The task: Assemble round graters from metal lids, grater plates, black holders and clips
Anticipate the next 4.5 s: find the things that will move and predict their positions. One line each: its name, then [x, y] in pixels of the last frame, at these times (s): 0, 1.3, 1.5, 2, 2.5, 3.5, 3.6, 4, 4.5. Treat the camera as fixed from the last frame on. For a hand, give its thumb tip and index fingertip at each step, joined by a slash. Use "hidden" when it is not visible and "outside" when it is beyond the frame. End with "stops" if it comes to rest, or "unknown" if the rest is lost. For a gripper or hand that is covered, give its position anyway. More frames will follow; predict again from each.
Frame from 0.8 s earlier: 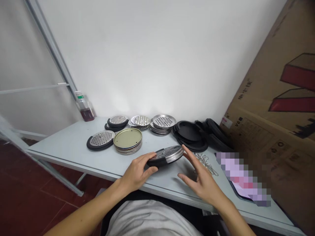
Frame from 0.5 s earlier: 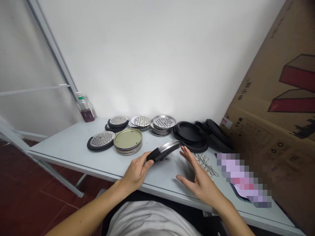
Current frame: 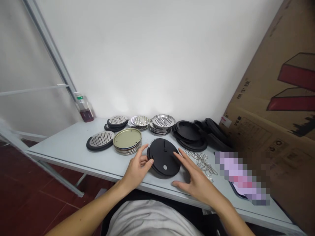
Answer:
small metal clip: hidden hidden hidden hidden hidden [185, 159] [176, 158] [159, 156] [157, 155]
left hand: [152, 159]/[149, 145] [154, 174]/[153, 154] [155, 175]/[153, 154] [157, 180]/[156, 154] [158, 180]/[156, 154] [158, 178]/[156, 154] [159, 171]/[158, 154] [160, 160]/[161, 155] [155, 156]/[157, 155]
right hand: [176, 181]/[175, 153] [174, 178]/[172, 161] [174, 179]/[171, 162] [197, 157]/[194, 156] [194, 161]/[192, 162] [186, 158]/[186, 161] [178, 157]/[179, 161] [160, 156]/[158, 160] [194, 156]/[190, 156]

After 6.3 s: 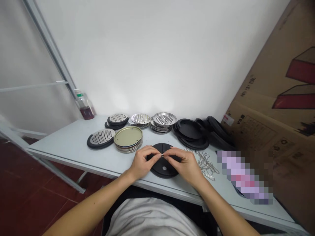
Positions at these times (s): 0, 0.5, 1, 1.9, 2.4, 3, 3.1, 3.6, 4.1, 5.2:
small metal hook: [164, 155] [166, 151] [168, 147] [166, 152] stops
left hand: [160, 155]/[161, 156] [162, 152]/[162, 156] [160, 150]/[160, 144] [162, 155]/[165, 153] [159, 153]/[164, 153] [161, 155]/[166, 153] [160, 156]/[166, 154] [160, 152]/[163, 147] [163, 154]/[164, 150] [162, 154]/[165, 150]
right hand: [166, 156]/[163, 156] [168, 158]/[160, 151] [171, 152]/[167, 149] [168, 154]/[165, 158] [169, 153]/[164, 153] [167, 155]/[162, 158] [167, 156]/[162, 161] [169, 153]/[164, 155] [169, 152]/[164, 157] [167, 154]/[161, 156]

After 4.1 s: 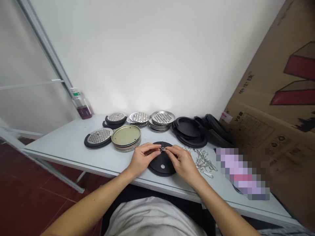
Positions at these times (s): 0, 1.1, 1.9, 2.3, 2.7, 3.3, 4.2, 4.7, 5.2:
small metal clip: [161, 149] [162, 150] [160, 149] [164, 155] [163, 151] [165, 145] stops
small metal hook: [164, 149] [164, 151] [163, 150] [166, 157] [165, 152] hidden hidden hidden hidden
left hand: [161, 152]/[162, 148] [160, 153]/[163, 148] [158, 149]/[160, 148] [162, 155]/[165, 153] [158, 152]/[164, 152] [162, 144]/[165, 143] [162, 143]/[166, 143] [159, 145]/[164, 144] [160, 146]/[164, 143]
right hand: [167, 150]/[162, 155] [165, 152]/[159, 155] [164, 153]/[161, 153] [163, 158]/[162, 146] [168, 154]/[164, 152] [169, 145]/[167, 146] [170, 145]/[165, 145] stops

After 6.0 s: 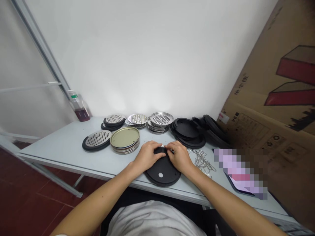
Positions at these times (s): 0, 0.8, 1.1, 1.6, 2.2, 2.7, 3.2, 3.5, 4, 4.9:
round grater in black holder: [162, 167] [163, 167] [162, 167] [162, 168] [162, 168] [161, 167] [161, 167] [163, 168] [165, 167] [164, 158]
left hand: [164, 154]/[164, 145] [164, 155]/[163, 145] [165, 155]/[164, 146] [165, 155]/[165, 148] [164, 155]/[166, 149] [164, 155]/[165, 146] [164, 154]/[165, 146] [173, 171]/[171, 152] [170, 193]/[171, 163] [145, 146]/[148, 140]
right hand: [169, 149]/[163, 149] [169, 150]/[164, 150] [169, 149]/[164, 150] [169, 150]/[164, 151] [169, 151]/[166, 154] [170, 150]/[167, 151] [171, 147]/[168, 145] [171, 142]/[170, 143] [172, 139]/[173, 142] [173, 137]/[171, 138]

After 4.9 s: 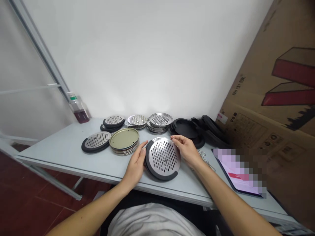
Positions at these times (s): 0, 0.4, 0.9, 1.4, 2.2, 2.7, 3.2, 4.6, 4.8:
round grater in black holder: [163, 159] [163, 162] [163, 162] [163, 163] [162, 163] [162, 162] [163, 161] [97, 136] [97, 135]
left hand: [145, 147]/[148, 141] [159, 171]/[155, 148] [157, 182]/[153, 153] [158, 185]/[155, 152] [159, 185]/[155, 152] [158, 184]/[156, 156] [160, 182]/[156, 155] [93, 143]/[92, 134] [92, 145]/[92, 136]
right hand: [172, 138]/[171, 138] [166, 144]/[164, 139] [164, 149]/[163, 137] [169, 186]/[169, 154] unknown

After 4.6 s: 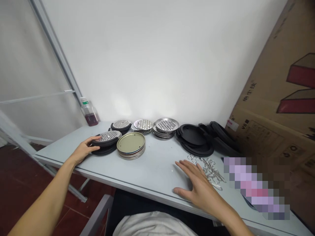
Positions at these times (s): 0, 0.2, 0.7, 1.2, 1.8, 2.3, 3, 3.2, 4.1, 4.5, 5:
olive-gold metal lid: [131, 143] [131, 143] [131, 143] [132, 141] [133, 140] [158, 155] [167, 167] [167, 167] [171, 170] stops
left hand: [101, 145]/[101, 137] [100, 147]/[101, 139] [98, 141]/[96, 139] [139, 152]/[139, 150] [138, 148]/[139, 148] [161, 169]/[164, 170] [161, 184]/[160, 158] [161, 185]/[159, 164] [158, 166]/[163, 158] [157, 165]/[163, 158] [156, 166]/[163, 159]

